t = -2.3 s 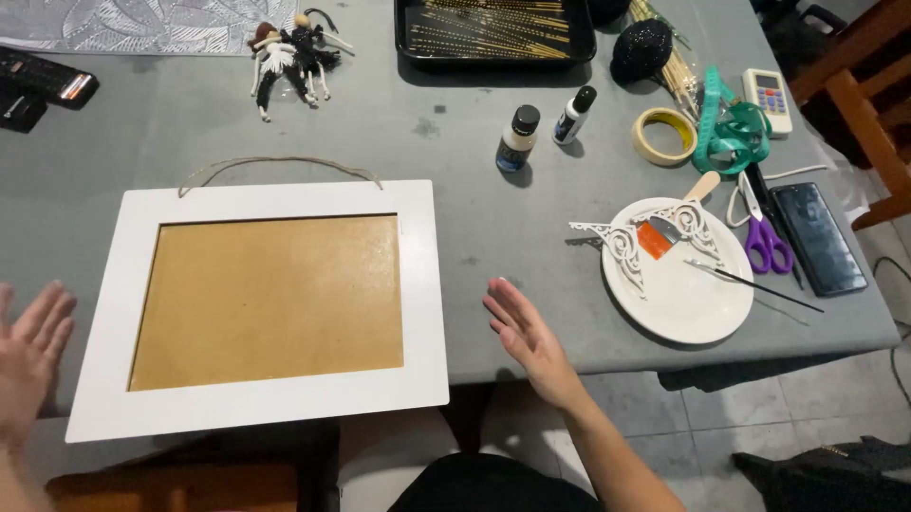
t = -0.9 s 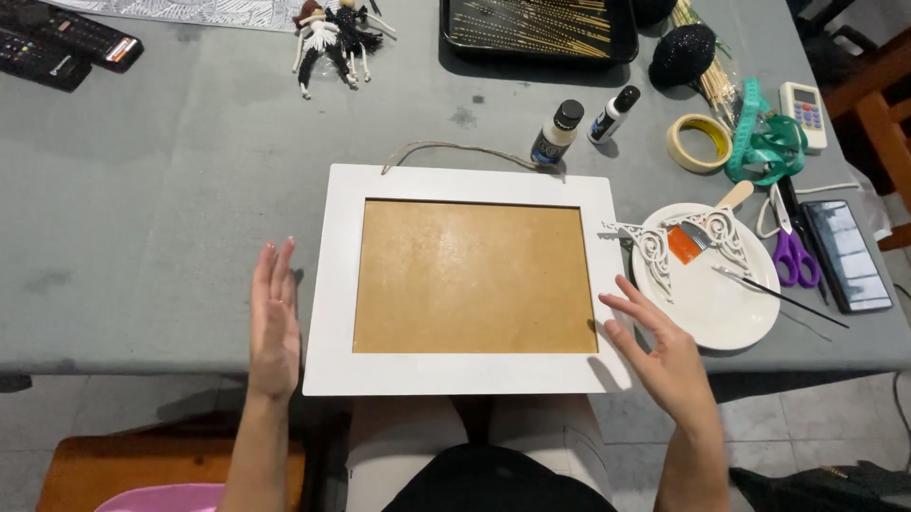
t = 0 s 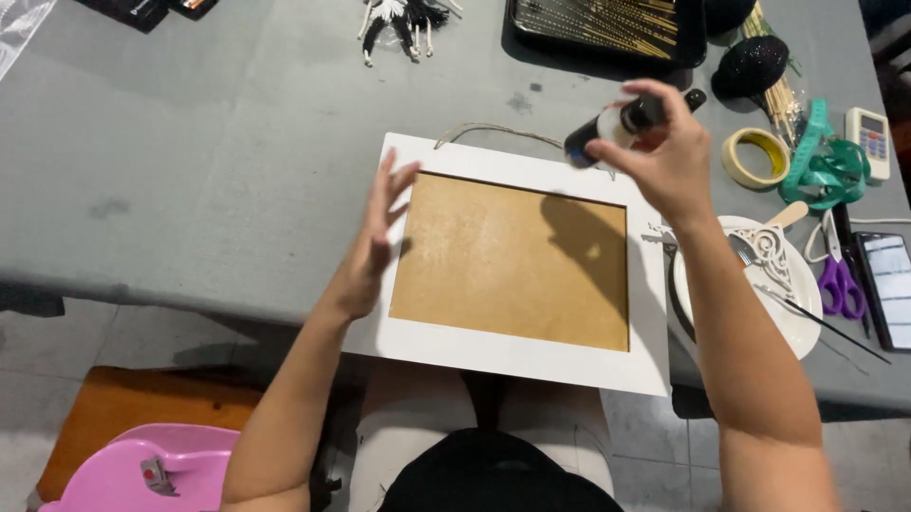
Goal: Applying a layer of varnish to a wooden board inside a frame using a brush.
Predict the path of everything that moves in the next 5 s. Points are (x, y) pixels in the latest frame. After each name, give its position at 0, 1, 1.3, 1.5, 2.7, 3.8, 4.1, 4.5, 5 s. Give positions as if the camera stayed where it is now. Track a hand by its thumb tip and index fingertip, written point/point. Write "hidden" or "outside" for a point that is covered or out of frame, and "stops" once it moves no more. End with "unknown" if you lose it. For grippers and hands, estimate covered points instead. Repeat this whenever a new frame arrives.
varnish bottle with black label: (606, 134) (566, 243) (568, 247) (560, 226) (563, 205) (549, 224) (540, 259) (536, 263) (531, 265)
black bottle cap: (645, 111) (600, 219) (598, 225) (594, 208) hidden (581, 203) (568, 240) (567, 250) (565, 248)
left hand: (375, 238)/(393, 153) (569, 287)/(570, 266) (571, 297)/(572, 279) (560, 272)/(555, 238) (566, 238)/(554, 207) (552, 264)/(559, 224) (544, 311)/(548, 291) (550, 302)/(542, 285) (534, 310)/(540, 291)
right hand: (589, 147)/(623, 92) (585, 199)/(628, 219) (585, 211)/(624, 222) (587, 240)/(613, 203) (621, 165)/(619, 192) (573, 220)/(587, 187) (563, 262)/(559, 226) (574, 287)/(531, 237) (584, 253)/(565, 245)

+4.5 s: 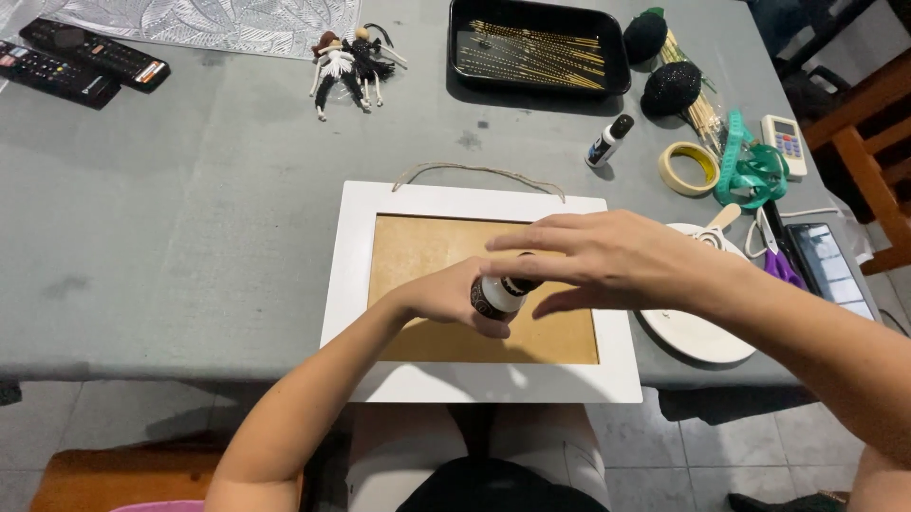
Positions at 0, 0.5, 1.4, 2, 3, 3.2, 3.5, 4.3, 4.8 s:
varnish bottle with black label: (498, 292) (496, 292) (450, 263) (431, 288) (428, 316) (427, 317) (423, 316) (415, 315) (408, 317)
black bottle cap: (522, 277) (520, 275) (539, 169) (532, 164) stops
white ornate corner piece: (707, 240) (707, 240) (707, 240) hidden (718, 245) (716, 245) (712, 241) (717, 317) (717, 317)
left hand: (515, 327)/(506, 312) (504, 336)/(507, 317) (476, 296)/(468, 265) (461, 324)/(453, 295) (463, 347)/(452, 324) (462, 349)/(450, 325) (457, 348)/(446, 323) (450, 350)/(440, 324) (444, 350)/(433, 325)
right hand: (533, 311)/(487, 269) (538, 278)/(519, 273) (538, 188)/(545, 152) (621, 157)/(601, 164) (700, 260)/(715, 210) (703, 261)/(719, 213) (706, 262)/(722, 213) (734, 289)/(746, 281) (748, 255)/(742, 231)

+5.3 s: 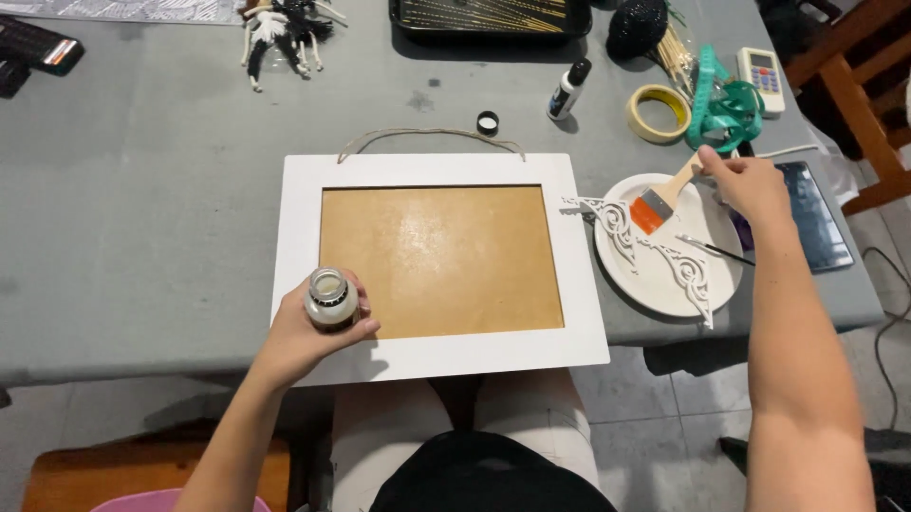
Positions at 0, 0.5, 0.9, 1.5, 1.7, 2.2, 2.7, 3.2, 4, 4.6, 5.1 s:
varnish bottle with black label: (330, 302) (329, 277) (321, 277) (335, 259) (341, 252) (335, 247) (343, 238) (342, 238) (344, 238) stops
wide brush with orange bristles: (670, 192) (689, 182) (717, 162) (562, 252) (564, 257) (553, 261) (549, 262) (553, 262) (537, 263) (495, 258) (476, 245)
left hand: (376, 327)/(358, 299) (372, 298)/(348, 273) (363, 297)/(339, 278) (370, 287)/(353, 249) (372, 284)/(354, 242) (353, 270)/(339, 236) (344, 262)/(337, 233) (334, 257)/(331, 233) (318, 250)/(326, 228) (324, 255)/(334, 222) (322, 252)/(335, 217)
right hand: (701, 146)/(700, 181) (721, 135)/(724, 145) (784, 126)/(776, 137) (598, 254)/(613, 250) (608, 252)/(621, 252) (593, 252)/(589, 250) (587, 252)/(585, 251) (592, 256)/(591, 253) (578, 263)/(572, 260) (522, 264)/(515, 261) (494, 251)/(489, 249)

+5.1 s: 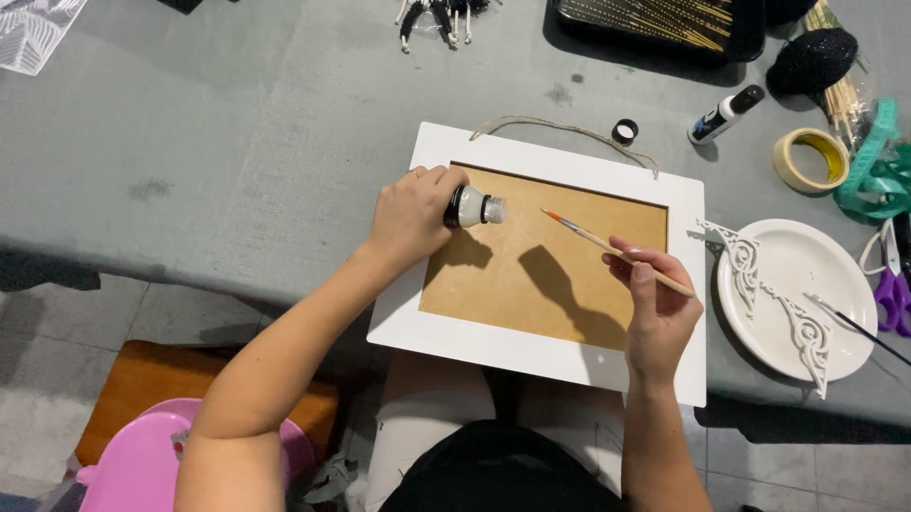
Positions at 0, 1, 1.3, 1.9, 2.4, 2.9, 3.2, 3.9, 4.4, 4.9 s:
varnish bottle with black label: (470, 208) (484, 196) (472, 180) (408, 148) (405, 148) stops
wide brush with orange bristles: (609, 249) (593, 226) (598, 232) (523, 257) (521, 244) (493, 236) (488, 221) (487, 233) (558, 219) (509, 175)
left hand: (439, 218)/(462, 187) (476, 219)/(479, 183) (469, 208)/(467, 170) (435, 157)/(414, 134) (432, 156)/(411, 134) (432, 152)/(409, 131) stops
right hand: (638, 260)/(624, 256) (643, 232)/(617, 228) (646, 233)/(626, 231) (526, 279)/(528, 270) (528, 263)/(535, 260) (498, 266)/(483, 247) (489, 252)/(477, 235) (493, 256)/(478, 243) (578, 217)/(589, 212) (540, 169)/(549, 166)

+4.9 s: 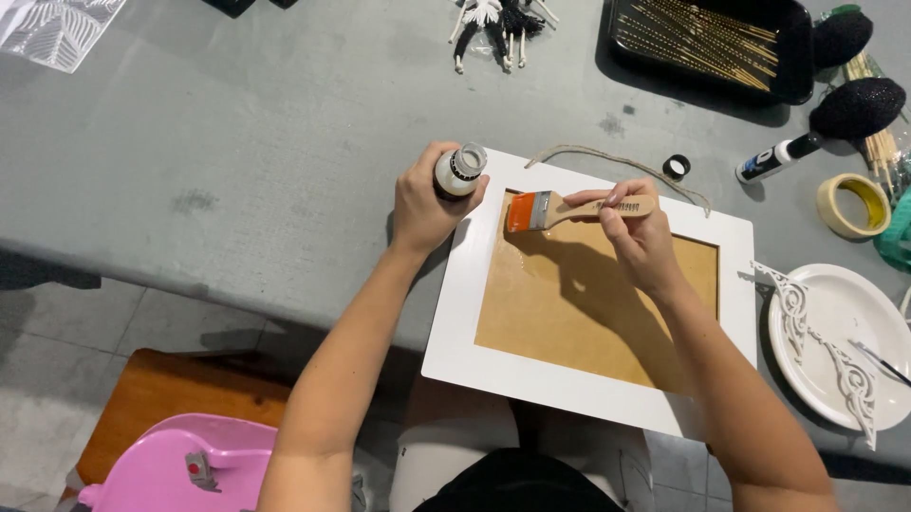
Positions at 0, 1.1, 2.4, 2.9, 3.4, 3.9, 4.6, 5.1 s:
wide brush with orange bristles: (569, 210) (585, 215) (563, 218) (615, 245) (540, 256) (529, 254) (531, 249) (535, 279)
right hand: (605, 208)/(611, 204) (599, 214)/(613, 203) (582, 215)/(595, 209) (627, 239)/(643, 228) (539, 239)/(552, 225) (527, 260)/(531, 259) (527, 249)/(533, 250) (541, 257)/(554, 236)

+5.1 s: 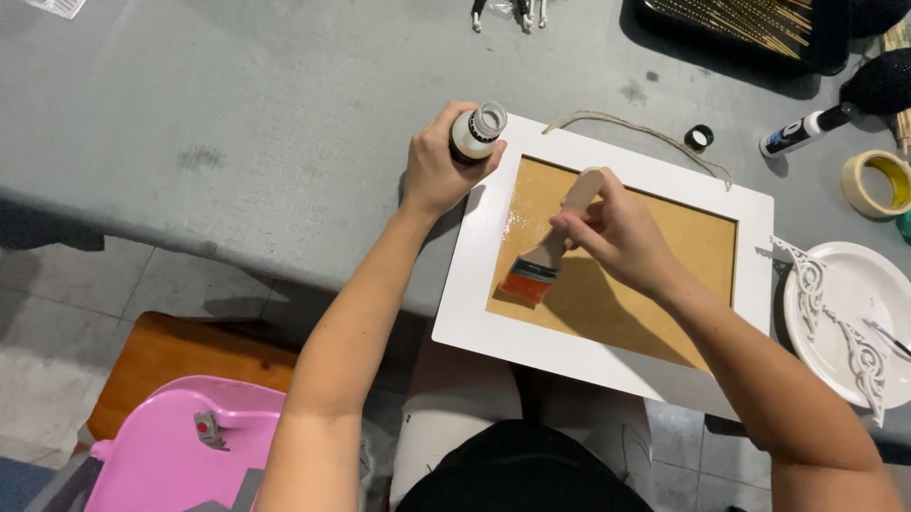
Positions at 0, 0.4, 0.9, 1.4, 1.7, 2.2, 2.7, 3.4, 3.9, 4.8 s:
wide brush with orange bristles: (549, 245) (543, 247) (543, 236) (531, 262) (530, 261) (578, 191) (598, 276) (566, 276) (599, 237) (595, 229)
right hand: (556, 222)/(570, 201) (544, 223)/(560, 201) (548, 214)/(568, 199) (532, 241)/(553, 222) (530, 241)/(546, 222) (580, 179)/(619, 165) (599, 278)/(613, 267) (568, 260)/(588, 239) (597, 220)/(624, 206) (596, 212)/(622, 192)

